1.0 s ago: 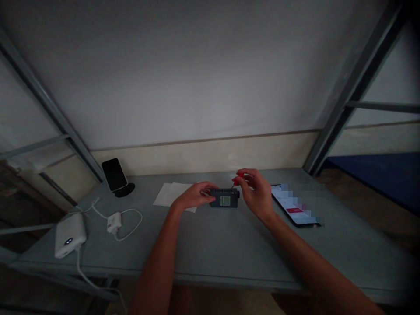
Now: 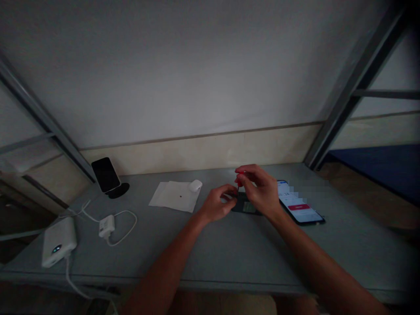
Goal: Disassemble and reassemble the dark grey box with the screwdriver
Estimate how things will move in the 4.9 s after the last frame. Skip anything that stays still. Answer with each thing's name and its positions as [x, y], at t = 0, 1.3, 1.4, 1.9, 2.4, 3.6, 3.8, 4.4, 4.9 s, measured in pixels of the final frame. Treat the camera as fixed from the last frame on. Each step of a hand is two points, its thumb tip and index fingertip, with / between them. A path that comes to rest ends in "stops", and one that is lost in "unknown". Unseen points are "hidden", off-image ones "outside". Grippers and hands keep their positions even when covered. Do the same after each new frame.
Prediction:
dark grey box with circuit board: [245, 204] [238, 199] [238, 198] [240, 198] [239, 199] [238, 199] [238, 198] [240, 196] [236, 198]
left hand: [237, 202]/[240, 197] [233, 198]/[234, 193] [233, 198]/[235, 193] [234, 199]/[235, 194] [229, 196]/[235, 194] [229, 198]/[234, 194] [228, 197]/[234, 193] [229, 195]/[230, 193] [224, 193]/[226, 192]
right hand: [240, 176]/[237, 173] [233, 181]/[231, 176] [236, 181]/[232, 178] [238, 178]/[232, 176] [237, 179]/[231, 174] [239, 180]/[231, 177] [237, 181]/[231, 177] [249, 169]/[248, 163] [243, 171]/[240, 166]

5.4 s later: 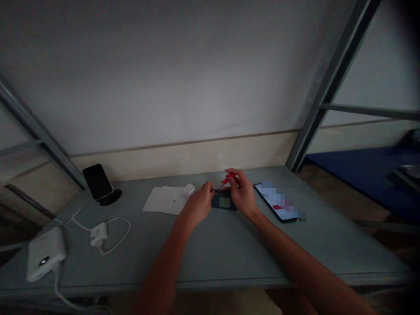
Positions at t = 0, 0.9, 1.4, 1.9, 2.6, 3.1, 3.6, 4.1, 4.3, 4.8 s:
red-handled screwdriver: [226, 180] [226, 181] [232, 183] [235, 178] [242, 175] [233, 180] stops
left hand: [213, 194]/[214, 195] [172, 198]/[172, 201] [210, 194]/[209, 185] [211, 190]/[211, 190] [211, 191]/[218, 193] [225, 199]/[230, 192] [223, 199]/[230, 193] [226, 201]/[226, 195] stops
right hand: [230, 178]/[227, 172] [229, 178]/[227, 173] [236, 175]/[232, 170] [237, 175]/[234, 169] [245, 171]/[248, 165] [233, 175]/[234, 168] [230, 176]/[231, 170] [232, 176]/[228, 172] [231, 177]/[227, 173] [229, 179]/[226, 177]

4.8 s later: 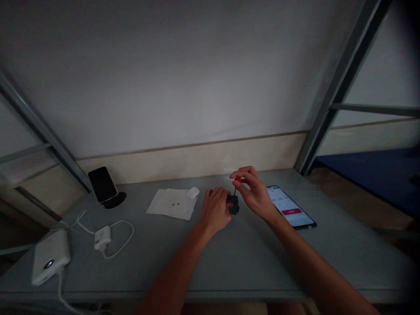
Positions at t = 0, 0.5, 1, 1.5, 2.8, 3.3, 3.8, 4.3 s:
red-handled screwdriver: [237, 184] [238, 182] [240, 183] [239, 182] [241, 180] [241, 179] [241, 181] [248, 178]
left hand: [230, 204]/[232, 198] [230, 204]/[232, 199] [231, 204]/[233, 198] [230, 204]/[233, 198] [229, 204]/[234, 198] [231, 204]/[234, 198] [233, 198]/[235, 198] [217, 192]/[218, 193]
right hand: [236, 181]/[232, 178] [237, 179]/[234, 173] [239, 178]/[236, 173] [241, 178]/[235, 174] [241, 176]/[239, 169] [241, 176]/[240, 171] [239, 179]/[240, 174] [249, 174]/[251, 170]

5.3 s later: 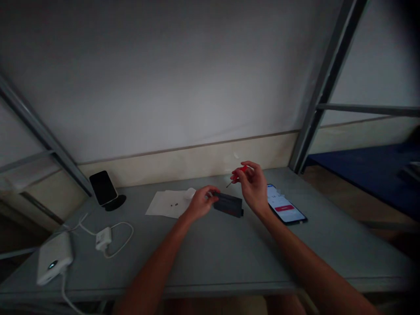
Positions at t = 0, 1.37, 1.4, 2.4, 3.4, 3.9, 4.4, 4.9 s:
red-handled screwdriver: [236, 177] [242, 180] [241, 180] [234, 184] stops
left hand: [219, 198]/[221, 193] [222, 199]/[230, 194] [221, 199]/[229, 194] [221, 198]/[228, 194] [221, 199]/[229, 194] [221, 199]/[229, 194] [219, 201]/[234, 195] [220, 200]/[233, 196]
right hand: [239, 171]/[243, 165] [245, 170]/[243, 169] [244, 170]/[242, 170] [236, 176]/[231, 180] [233, 179]/[228, 177] [235, 178]/[229, 179] [230, 182]/[227, 181] [233, 181]/[226, 182]

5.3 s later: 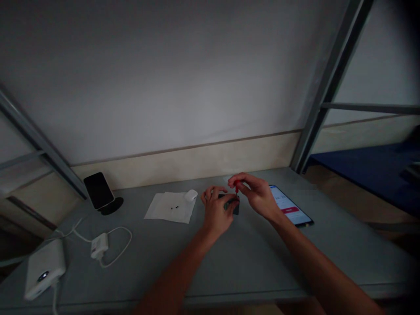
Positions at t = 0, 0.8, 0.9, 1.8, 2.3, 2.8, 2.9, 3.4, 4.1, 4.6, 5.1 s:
red-handled screwdriver: [237, 188] [243, 182] [244, 182] hidden hidden hidden [228, 206] [239, 188] [227, 193] stops
dark grey box with circuit board: [230, 205] [225, 204] [225, 204] [234, 199] [237, 192] [232, 201] [234, 198] [237, 211] [230, 216] stops
dark grey box cover: hidden hidden hidden [212, 201] [213, 196] [213, 190] [210, 187] stops
left hand: [237, 202]/[239, 198] [179, 196]/[176, 191] [180, 195]/[177, 191] [214, 197]/[212, 191] [212, 204]/[214, 194] [212, 196]/[212, 192] [216, 199]/[218, 196] [226, 222]/[233, 220] [217, 218]/[224, 204] stops
right hand: [237, 183]/[230, 184] [247, 174]/[244, 172] [249, 173]/[245, 171] [233, 194]/[233, 192] [238, 189]/[238, 184] [228, 205]/[225, 191] [224, 205]/[219, 192] [239, 178]/[238, 178] [226, 189]/[227, 189] [224, 190]/[224, 191] [224, 191]/[225, 192]

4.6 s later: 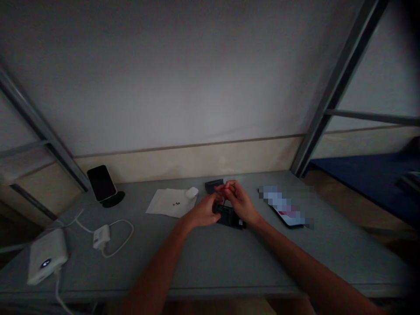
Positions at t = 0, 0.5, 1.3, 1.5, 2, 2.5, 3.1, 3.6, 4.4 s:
left hand: [217, 214]/[225, 202] [217, 214]/[225, 203] [225, 200]/[229, 198] [225, 199]/[228, 199] [222, 199]/[222, 195] stops
right hand: [226, 188]/[226, 189] [227, 188]/[227, 190] [225, 191]/[219, 189] [224, 191]/[218, 189] [219, 195]/[215, 192] [221, 192]/[216, 189] [219, 193]/[214, 190] [220, 192]/[214, 189] [218, 195]/[214, 192]

